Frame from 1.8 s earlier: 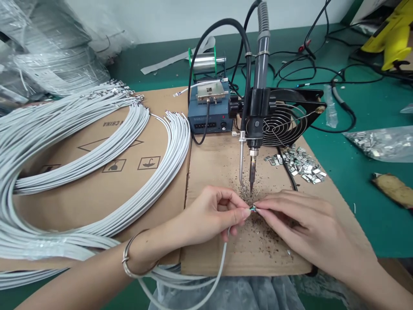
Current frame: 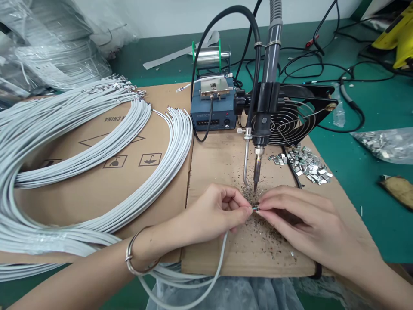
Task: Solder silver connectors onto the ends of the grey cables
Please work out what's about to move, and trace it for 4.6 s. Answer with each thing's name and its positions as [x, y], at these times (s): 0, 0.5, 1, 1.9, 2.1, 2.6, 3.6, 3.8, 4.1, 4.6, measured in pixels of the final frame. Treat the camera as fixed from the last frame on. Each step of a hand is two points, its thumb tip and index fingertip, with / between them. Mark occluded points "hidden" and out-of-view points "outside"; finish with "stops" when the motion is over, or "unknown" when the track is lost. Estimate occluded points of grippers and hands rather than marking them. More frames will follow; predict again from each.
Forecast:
grey cable: [219, 266] [219, 267] [219, 266] [221, 259] [222, 258] [223, 258] [223, 259] [223, 259] [223, 260] [222, 262]
small silver connector: [256, 208] [256, 210] [256, 207] [255, 197] stops
left hand: [256, 211]/[251, 217] [256, 214]/[252, 220] [255, 211]/[252, 217] [250, 203]/[248, 206] [249, 202]/[247, 205] [253, 199]/[248, 204] [252, 202]/[249, 204] stops
right hand: [267, 212]/[262, 213] [264, 212]/[260, 216] [263, 208]/[260, 210] [256, 195]/[258, 199] [255, 195]/[257, 197] [258, 195]/[259, 197] [258, 194]/[259, 197] [258, 195]/[260, 197] [256, 195]/[259, 198] [257, 197]/[260, 201]

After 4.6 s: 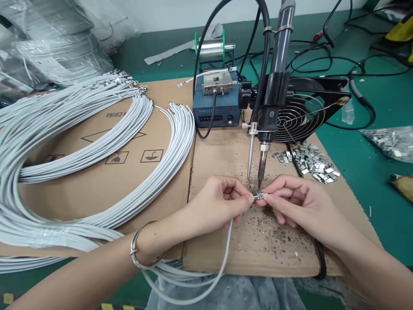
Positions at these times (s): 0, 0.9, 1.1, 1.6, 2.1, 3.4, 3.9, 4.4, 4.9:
grey cable: [225, 261] [225, 260] [225, 259] [225, 259] [225, 259] [225, 259] [225, 260] [222, 274] [220, 278]
small silver connector: [260, 195] [262, 193] [261, 193] [261, 193] [261, 194] [259, 194] [260, 195] [269, 213] [261, 215]
left hand: [257, 201]/[252, 204] [257, 196]/[251, 202] [258, 197]/[251, 203] [258, 199]/[253, 202] [256, 197]/[251, 204] [256, 198]/[251, 202] [257, 198]/[251, 203] [262, 219]/[260, 224] [257, 218]/[258, 223]
right hand: [260, 195]/[264, 199] [261, 194]/[262, 195] [261, 195]/[263, 196] [262, 193]/[262, 195] [261, 195]/[263, 196] [262, 195]/[264, 196] [262, 195]/[264, 196] [273, 208]/[271, 217] [275, 220]/[264, 213]

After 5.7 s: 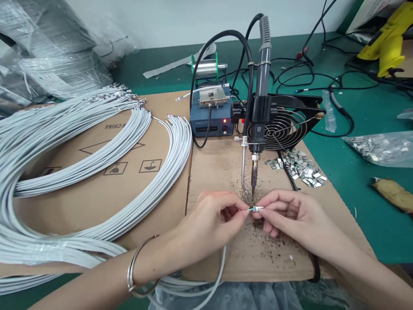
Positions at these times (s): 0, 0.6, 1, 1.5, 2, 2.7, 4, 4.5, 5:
small silver connector: [258, 208] [256, 207] [252, 213] [257, 209] [255, 202] [256, 201] hidden hidden outside
left hand: [244, 212]/[254, 219] [244, 211]/[252, 215] [245, 217]/[251, 223] [246, 215]/[251, 221] [242, 207]/[249, 212] [243, 206]/[249, 210] unknown
right hand: [256, 211]/[257, 213] [261, 208]/[255, 209] [266, 217]/[255, 218] [260, 215]/[253, 212] [255, 204]/[255, 206] [256, 203]/[254, 203] unknown

